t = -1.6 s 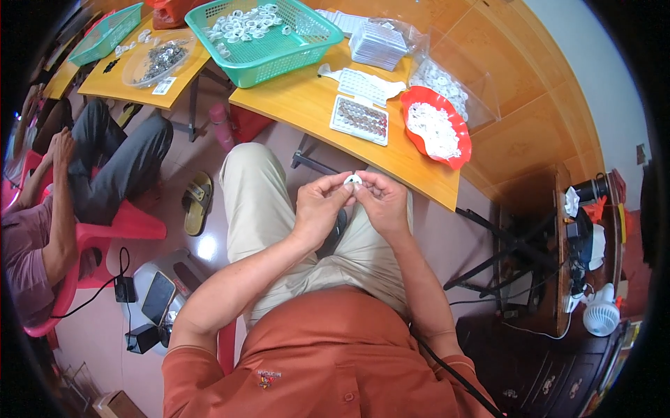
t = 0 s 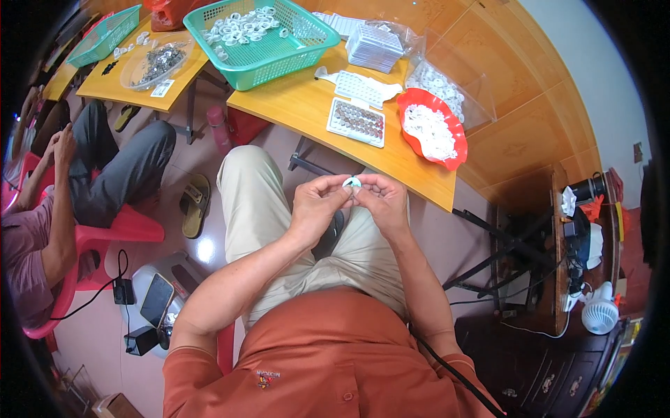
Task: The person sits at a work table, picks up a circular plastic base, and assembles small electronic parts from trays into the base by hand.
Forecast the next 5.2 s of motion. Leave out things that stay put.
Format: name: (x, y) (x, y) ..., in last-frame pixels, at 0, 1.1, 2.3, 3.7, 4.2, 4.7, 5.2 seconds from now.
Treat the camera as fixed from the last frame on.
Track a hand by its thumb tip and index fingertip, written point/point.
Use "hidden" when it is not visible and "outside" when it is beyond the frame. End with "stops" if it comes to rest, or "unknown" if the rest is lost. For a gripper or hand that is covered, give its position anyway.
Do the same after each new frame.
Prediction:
small white plastic cover: hidden hidden hidden hidden hidden (417, 146) (378, 181)
right hand: (357, 189)/(352, 179) (356, 191)/(350, 180) (402, 148)/(403, 142) (429, 142)/(431, 139) (431, 138)/(432, 132) (421, 148)/(419, 143) (384, 184)/(381, 176)

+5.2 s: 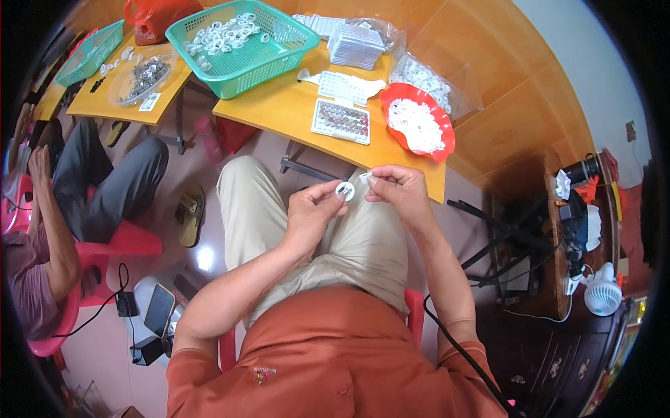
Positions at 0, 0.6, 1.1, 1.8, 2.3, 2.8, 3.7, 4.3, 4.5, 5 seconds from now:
small white plastic cover: (365, 178) (353, 190) (352, 193) (348, 190) (349, 192) (354, 188) hidden hidden hidden hidden
right hand: (372, 180)/(368, 173) (359, 192)/(358, 186) (359, 195)/(358, 190) (356, 194)/(355, 190) (354, 192)/(352, 190) (360, 186)/(358, 182) (457, 71)/(454, 70) (370, 104)/(369, 101) (360, 118)/(358, 113) (367, 115)/(367, 111)

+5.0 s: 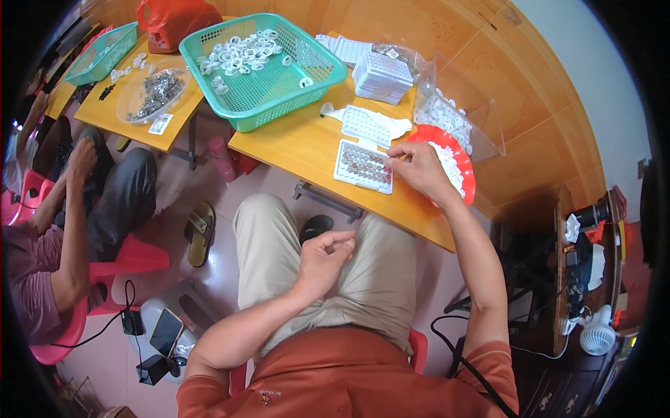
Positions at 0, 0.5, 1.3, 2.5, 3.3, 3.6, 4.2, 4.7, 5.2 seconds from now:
round white plastic base: (306, 83) (306, 83) (306, 83) (306, 84) (321, 73) (312, 79) (362, 196) (358, 205) (356, 212)
left hand: (352, 242)/(354, 234) (350, 240)/(351, 233) (277, 76)/(273, 64) (302, 90)/(303, 84) (315, 75)/(308, 69) (305, 79)/(298, 73) (355, 193)/(354, 185) (351, 204)/(352, 195) (346, 211)/(347, 200)
right hand: (391, 162)/(391, 157) (389, 146)/(389, 140) (375, 213)/(374, 207) (299, 315)/(295, 313) (296, 269)/(293, 265) (310, 258)/(308, 255) (410, 237)/(410, 232) (434, 211)/(438, 201) (436, 205)/(433, 200)

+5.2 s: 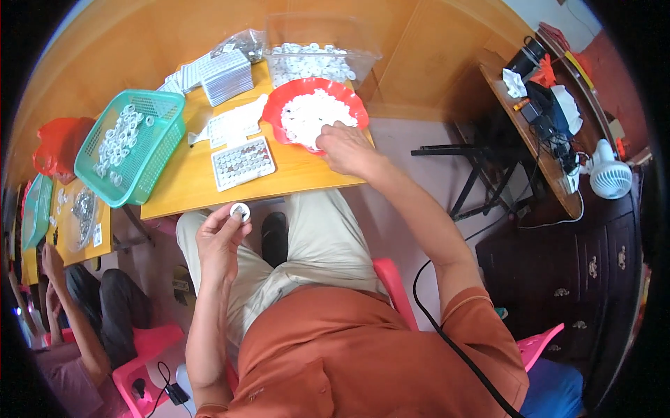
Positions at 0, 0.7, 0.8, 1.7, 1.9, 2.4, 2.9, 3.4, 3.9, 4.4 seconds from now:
right hand: (333, 150)/(329, 147) (326, 151)/(324, 149) (326, 152)/(323, 149) (324, 158)/(324, 149) (324, 158)/(325, 148) (324, 158)/(327, 148) (312, 160)/(312, 143) (268, 167)/(268, 160) (264, 172)/(264, 164) (265, 179)/(267, 172)

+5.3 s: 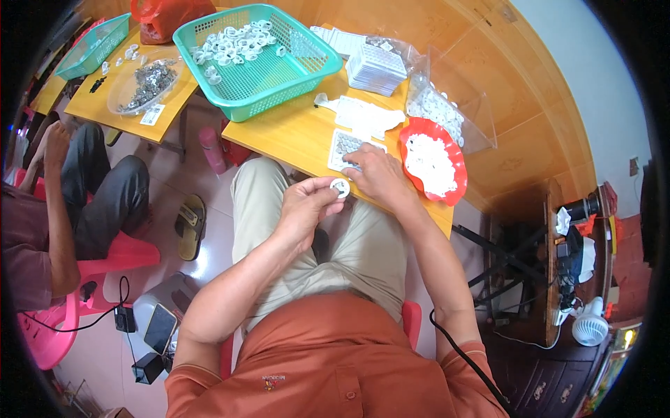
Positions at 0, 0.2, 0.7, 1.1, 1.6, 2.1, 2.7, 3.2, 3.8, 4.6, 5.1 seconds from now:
silver button cell battery: hidden hidden hidden hidden hidden hidden (354, 172) (351, 176) (345, 186) hidden hidden
right hand: (351, 172)/(353, 162) (347, 172)/(351, 161) (345, 165)/(347, 158) (346, 162)/(349, 157) (348, 160)/(353, 158) (360, 156)/(359, 153) (355, 176)/(354, 166) (355, 178)/(353, 174) (350, 184)/(349, 180) (354, 186)/(351, 183) (352, 191)/(351, 185)

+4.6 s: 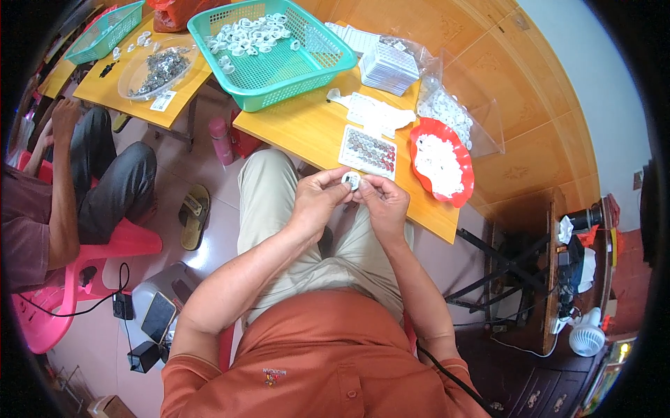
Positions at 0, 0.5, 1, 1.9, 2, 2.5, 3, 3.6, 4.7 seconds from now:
left hand: (350, 185)/(351, 171) (349, 185)/(349, 173) (353, 188)/(353, 175) (354, 194)/(355, 184) stops

